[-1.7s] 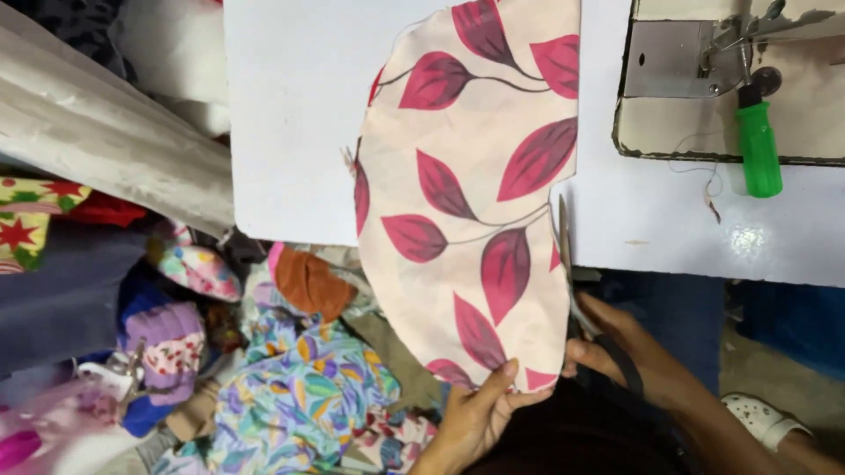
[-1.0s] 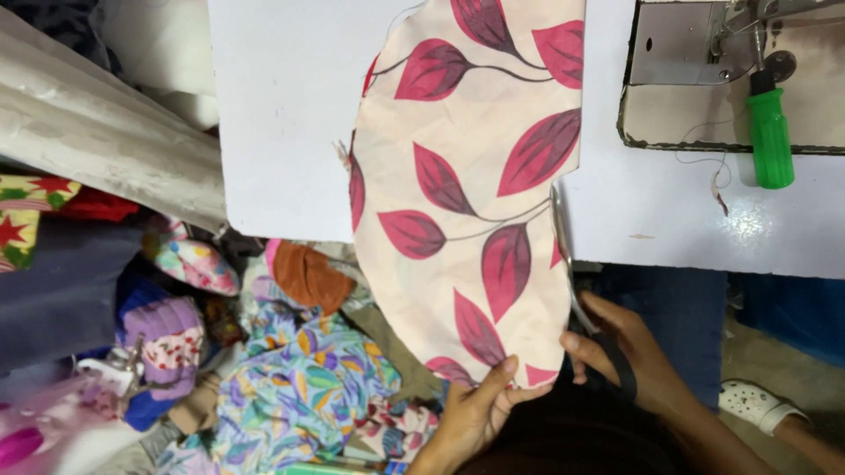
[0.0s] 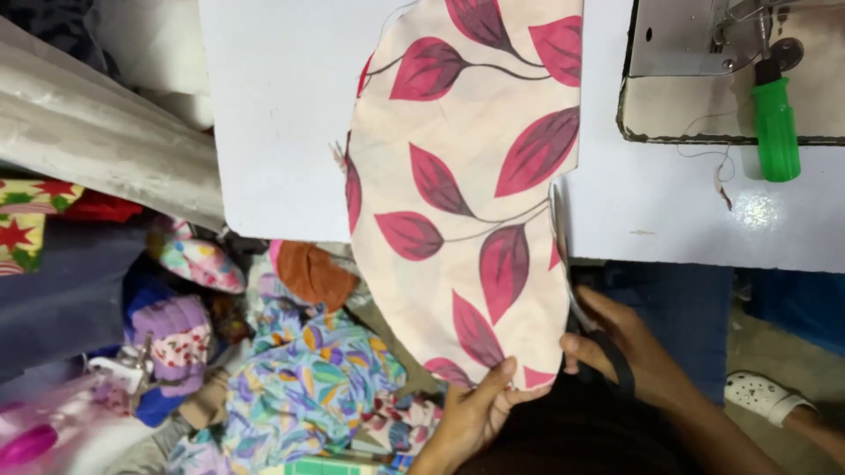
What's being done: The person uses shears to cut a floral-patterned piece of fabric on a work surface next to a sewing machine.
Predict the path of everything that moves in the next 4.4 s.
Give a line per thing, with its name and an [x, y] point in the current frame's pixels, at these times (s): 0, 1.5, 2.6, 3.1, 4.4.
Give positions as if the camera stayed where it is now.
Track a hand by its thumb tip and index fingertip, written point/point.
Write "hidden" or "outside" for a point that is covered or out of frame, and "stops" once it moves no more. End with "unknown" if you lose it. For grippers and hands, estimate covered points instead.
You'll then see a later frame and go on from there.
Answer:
black-handled shears: [573, 301] [566, 283] [567, 275] [566, 266] [652, 292]
left hand: [512, 363]/[522, 330] [513, 369]/[520, 332] [516, 371]/[528, 339] [515, 371]/[530, 341] [562, 462]/[603, 432]
right hand: [558, 340]/[551, 322] [548, 329]/[539, 283] [541, 323]/[533, 287] [540, 314]/[532, 277] [638, 330]/[622, 315]

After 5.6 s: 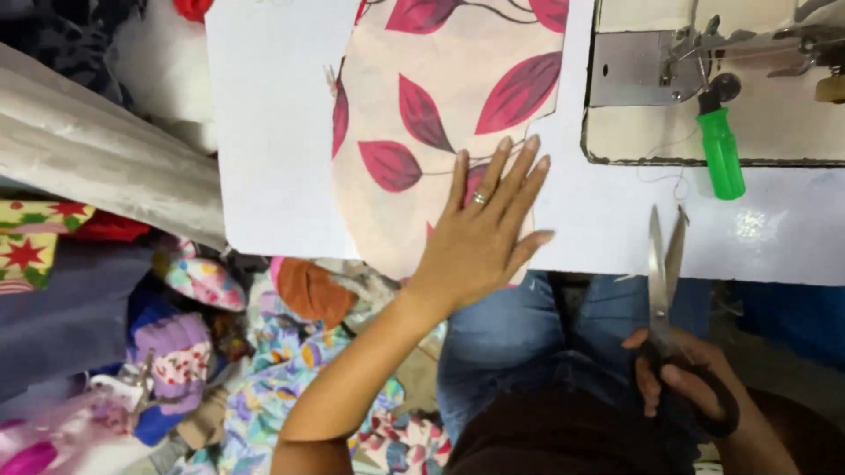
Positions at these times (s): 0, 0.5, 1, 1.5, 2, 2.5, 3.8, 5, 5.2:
cream fabric with pink leaf print: [442, 112] [450, 108] [463, 114] [469, 139] [471, 142] [471, 142] [469, 150] stops
black-handled shears: [659, 321] [602, 337] [599, 362] [578, 310] [579, 312] [581, 310] [582, 304] [583, 302] [580, 310]
left hand: [553, 229]/[546, 159] [402, 280]/[348, 260] [526, 294]/[510, 265] [540, 330]/[526, 308] [544, 336]/[529, 310] [544, 335]/[531, 306] [538, 343]/[524, 307] stops
right hand: [663, 367]/[627, 342] [599, 383]/[577, 357] [595, 410]/[573, 385] [566, 359]/[552, 345] [564, 358]/[556, 346] [564, 360]/[569, 359] [561, 348]/[571, 352] [562, 349]/[566, 347] [559, 360]/[566, 356]

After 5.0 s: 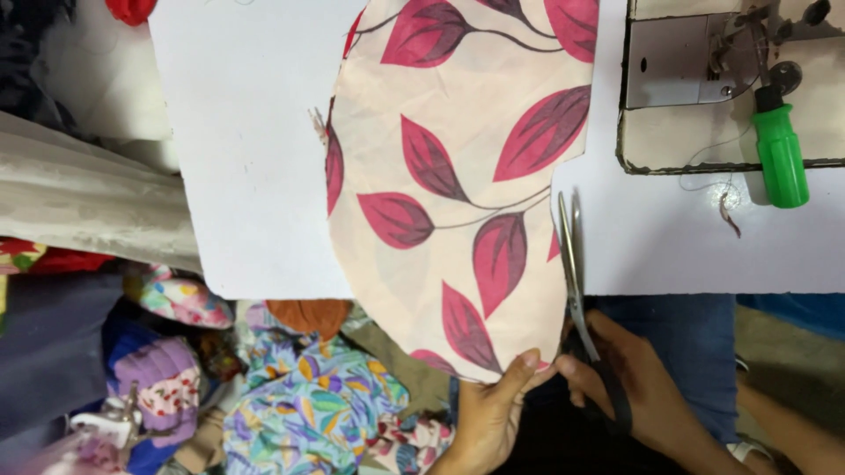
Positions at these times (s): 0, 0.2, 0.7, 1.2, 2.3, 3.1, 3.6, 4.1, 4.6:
cream fabric with pink leaf print: [448, 156] [446, 154] [446, 157] [444, 155] [445, 113] [408, 155] [447, 154] [453, 157] [438, 152]
black-handled shears: [576, 309] [573, 317] [579, 311] [571, 345] [679, 292] [656, 294] [626, 296] [616, 288] [606, 293]
left hand: [534, 356]/[516, 318] [532, 357]/[514, 319] [533, 357]/[515, 318] [533, 349]/[519, 315] [551, 228]/[562, 143] [475, 98]/[440, 15] [410, 52]/[336, 1] [462, 105]/[414, 25] [577, 133]/[553, 30]
right hand: [558, 360]/[561, 355] [556, 372]/[562, 365] [559, 358]/[565, 353] [553, 396]/[558, 383] [644, 315]/[635, 311] [633, 327]/[618, 315] [599, 331]/[597, 312] [608, 328]/[590, 320] [609, 336]/[585, 328]

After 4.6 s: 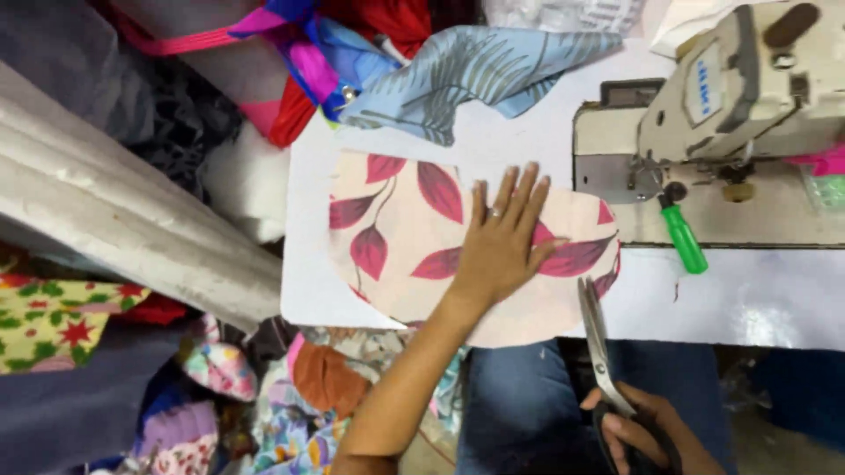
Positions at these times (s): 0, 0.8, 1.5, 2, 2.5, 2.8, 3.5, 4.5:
cream fabric with pink leaf print: [462, 247] [429, 253] [435, 255] [424, 254] [426, 250] stops
black-handled shears: [602, 373] [611, 383] [591, 384] [570, 343] [571, 334] [570, 333] [569, 325] [572, 324]
left hand: [562, 239]/[539, 175] [587, 242]/[571, 178] [493, 330]/[555, 287] [500, 329]/[548, 302] [516, 330]/[552, 301] stops
right hand: [606, 412]/[587, 406] [605, 419]/[593, 410] [591, 424]/[564, 405] [552, 369]/[545, 363] [551, 355]/[546, 357] [549, 354]/[545, 355] [543, 343]/[541, 333] [544, 345]/[544, 343]

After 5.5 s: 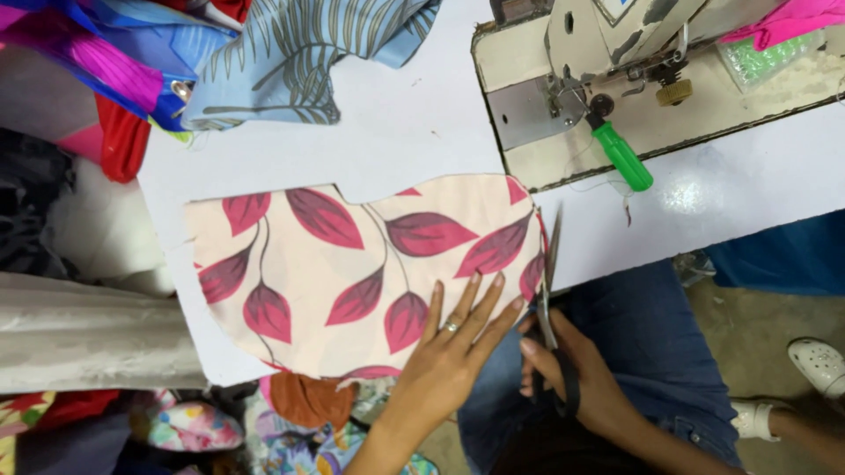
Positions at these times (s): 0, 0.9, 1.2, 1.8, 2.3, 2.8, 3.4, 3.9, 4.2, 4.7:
cream fabric with pink leaf print: [366, 281] [370, 282] [373, 283] [375, 283] [377, 285] stops
black-handled shears: [544, 311] [552, 308] [553, 307] [557, 303] [561, 304] [563, 301] [567, 299] [568, 299] [569, 298] [576, 295]
left hand: [486, 340]/[518, 302] [491, 345]/[519, 309] [491, 346]/[521, 310] [492, 348]/[525, 315] [496, 351]/[526, 318] [497, 354]/[525, 321] [498, 358]/[527, 325] stops
right hand: [522, 341]/[520, 335] [532, 340]/[536, 344] [533, 343]/[535, 344] [539, 337]/[539, 336] [545, 338]/[548, 346] [543, 339]/[544, 334] [548, 333]/[555, 339] [550, 340]/[555, 339] [552, 335]/[555, 336] [560, 329]/[567, 336]

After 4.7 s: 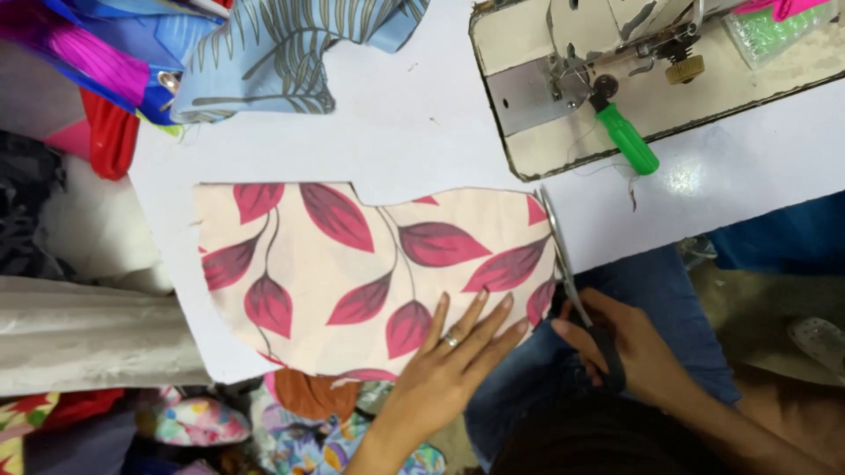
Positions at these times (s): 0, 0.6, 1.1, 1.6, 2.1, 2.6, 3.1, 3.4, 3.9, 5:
black-handled shears: [570, 288] [572, 278] [575, 278] [576, 277] [585, 274] stops
left hand: [492, 356]/[521, 325] [492, 357]/[523, 327] [492, 361]/[524, 331] [489, 370]/[525, 340] [490, 373]/[525, 342] [490, 376]/[528, 349] [487, 380]/[526, 351] [485, 382]/[525, 354] [484, 382]/[523, 354] [507, 410]/[519, 346]
right hand: [555, 322]/[563, 329] [561, 320]/[559, 314] [566, 321]/[567, 317] [567, 320]/[566, 315] [578, 318]/[590, 323] [577, 323]/[580, 316] [585, 326]/[583, 317] [579, 328]/[581, 316] [580, 325]/[591, 325] [591, 333]/[596, 324]

